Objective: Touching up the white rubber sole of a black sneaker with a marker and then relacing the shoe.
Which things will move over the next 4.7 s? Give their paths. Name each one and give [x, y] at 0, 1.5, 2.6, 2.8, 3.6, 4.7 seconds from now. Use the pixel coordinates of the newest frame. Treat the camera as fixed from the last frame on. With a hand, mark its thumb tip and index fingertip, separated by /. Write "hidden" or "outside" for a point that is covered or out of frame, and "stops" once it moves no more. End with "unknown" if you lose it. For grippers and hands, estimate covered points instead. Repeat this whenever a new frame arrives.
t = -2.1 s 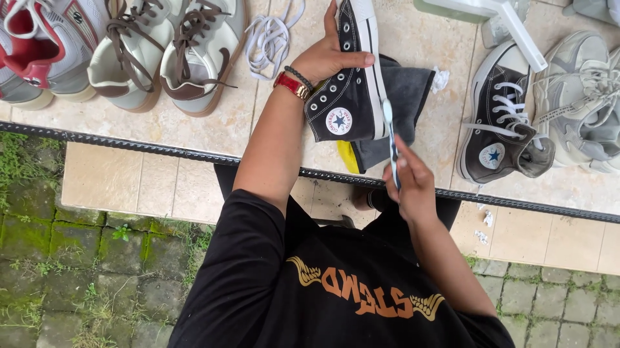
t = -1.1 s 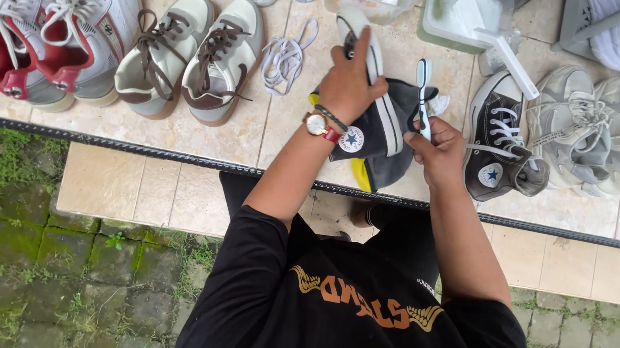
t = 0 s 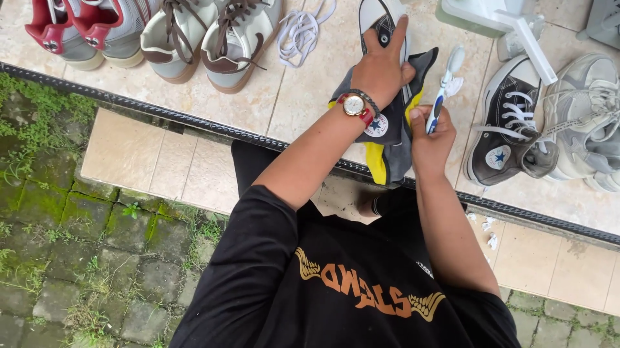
black high-top sneaker: [382, 77] [382, 110] [387, 89] [389, 94] [387, 95] [387, 83]
white and blue toothbrush: [443, 90] [466, 84] [417, 144] [398, 160] [396, 155] [404, 138]
grey and yellow cloth: [401, 121] [446, 141] stops
left hand: [404, 65]/[403, 17] [395, 129]/[429, 121] [361, 121]/[379, 91] [370, 113]/[379, 97] [371, 112]/[378, 96] [379, 145]/[362, 94]
right hand: [414, 109]/[416, 112] [435, 106]/[448, 96] [422, 158]/[416, 153] [411, 178]/[405, 159] [415, 168]/[409, 160] [417, 158]/[412, 135]

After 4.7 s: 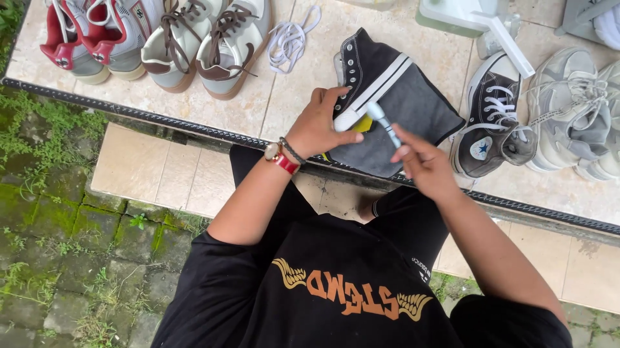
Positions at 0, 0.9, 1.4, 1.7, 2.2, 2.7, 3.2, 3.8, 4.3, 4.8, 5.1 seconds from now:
black high-top sneaker: [368, 77] [370, 80] [368, 80] [370, 78] [365, 80] [360, 73] [350, 72] [353, 69] [355, 70] [364, 87] [351, 72]
white and blue toothbrush: [389, 130] [379, 124] [404, 100] [381, 125] [441, 74] [447, 14] [402, 22] [390, 69] [388, 82] [420, 83] [384, 136]
grey and yellow cloth: [409, 118] [409, 118] [409, 118] [409, 118] [402, 123] [398, 101] [379, 104] [373, 125] [369, 138] [397, 135] [401, 124]
left hand: [365, 136]/[347, 90] [349, 137]/[344, 97] [348, 135]/[345, 97] [349, 138]/[346, 98] [349, 140]/[355, 97] [352, 141]/[367, 105] [352, 133]/[352, 96] [353, 137]/[354, 101] [354, 133]/[357, 99] [370, 89]/[375, 72] [351, 78]/[351, 68]
right hand: [403, 149]/[397, 126] [395, 138]/[386, 120] [413, 115]/[408, 96] [395, 141]/[387, 124] [418, 100]/[436, 89] [419, 38]/[422, 38] [386, 46]/[385, 40] [370, 92]/[368, 86] [365, 106]/[367, 101] [387, 111]/[395, 109] [360, 155]/[365, 153]

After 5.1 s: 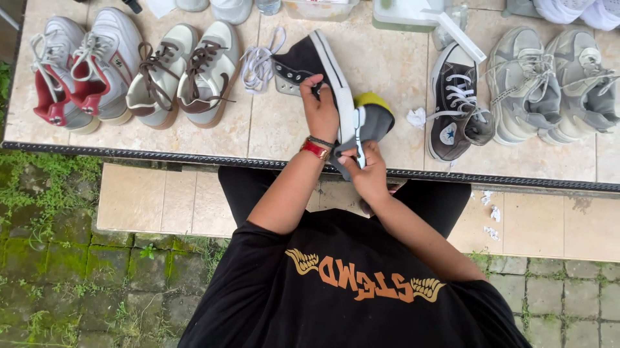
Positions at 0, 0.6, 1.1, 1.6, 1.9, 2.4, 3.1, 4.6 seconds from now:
black high-top sneaker: [320, 82] [277, 88] [258, 93] [333, 87] [337, 86] [349, 84] [370, 67] [349, 100]
white and blue toothbrush: [359, 135] [411, 47] [447, 44] [410, 115] [421, 97] [414, 91] [411, 46] [414, 36]
grey and yellow cloth: [368, 126] [355, 92] [360, 128] [360, 128] [360, 128] [350, 127] [346, 124] [346, 110]
left hand: [321, 87]/[319, 79] [276, 101]/[278, 92] [271, 112]/[276, 105] [350, 102]/[359, 97] [361, 89]/[355, 72] [330, 113]/[319, 87] [337, 121]/[344, 106] [316, 94]/[302, 73]
right hand: [341, 157]/[345, 154] [394, 38]/[399, 44] [428, 77]/[453, 50] [394, 133]/[393, 123] [402, 123]/[402, 116] [398, 110]/[398, 116] [381, 51]/[384, 30] [405, 61]/[406, 53]

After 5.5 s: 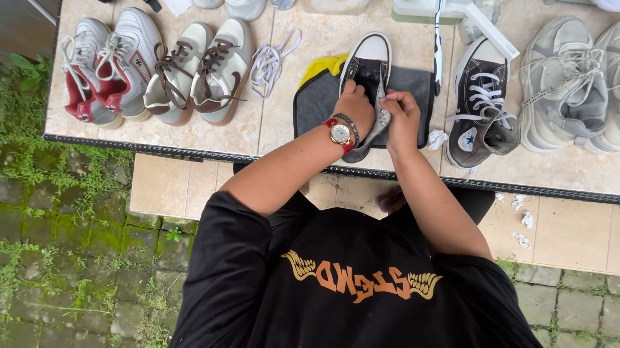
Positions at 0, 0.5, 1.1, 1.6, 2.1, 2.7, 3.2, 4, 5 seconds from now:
white shoelace: [268, 67] [268, 67] [268, 67] [268, 67] [268, 67] [268, 67] [268, 67] [285, 54] [348, 43]
left hand: [358, 120]/[358, 119] [367, 125]/[363, 119] [364, 123]/[369, 121] [350, 139]/[359, 138] [357, 142]/[363, 142] [356, 147]/[366, 134] [368, 131]/[342, 111] [276, 65]/[278, 58] [311, 4]/outside
right hand: [382, 101]/[388, 96] [385, 101]/[387, 101] [377, 92]/[389, 85] [360, 78]/[383, 46] [367, 62]/[379, 40] [387, 87]/[392, 79] [373, 96]/[365, 95] [375, 93]/[374, 87] outside/[485, 8]

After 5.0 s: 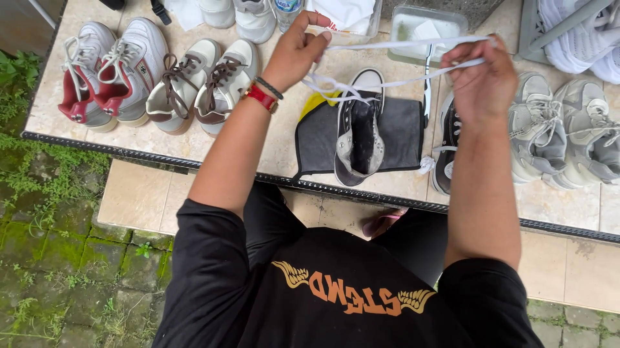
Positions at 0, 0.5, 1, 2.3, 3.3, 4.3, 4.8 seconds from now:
white shoelace: [358, 72] [382, 47] [363, 34] [370, 57] [343, 63] stops
left hand: [328, 35]/[327, 28] [298, 21]/[291, 39] [280, 37]/[272, 60] [331, 102]/[336, 115] [358, 100]/[345, 102] [368, 108]/[366, 96] [370, 109]/[370, 92]
right hand: [482, 44]/[478, 57] outside [604, 7]/outside [384, 34]/[401, 26] [419, 60]/[424, 64] [383, 107]/[382, 104] [383, 104]/[383, 97]

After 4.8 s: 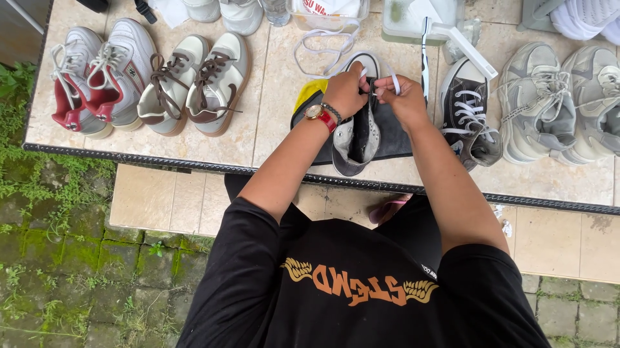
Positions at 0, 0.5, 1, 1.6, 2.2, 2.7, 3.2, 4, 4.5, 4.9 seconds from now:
left hand: [364, 97]/[363, 78] [360, 91]/[358, 77] [361, 91]/[353, 76] [331, 79]/[336, 74] [338, 81]/[338, 73] [345, 88]/[341, 78] [354, 96]/[339, 77] [358, 85]/[362, 84] [362, 91]/[362, 88] [360, 92]/[362, 91]
right hand: [377, 90]/[376, 83] [386, 78]/[407, 63] [367, 96]/[366, 90] [355, 87]/[356, 88] [352, 86]/[354, 85] [356, 95]/[355, 86] [356, 89]/[353, 89] [365, 85]/[374, 77] [374, 100]/[378, 94] [375, 99]/[379, 96]

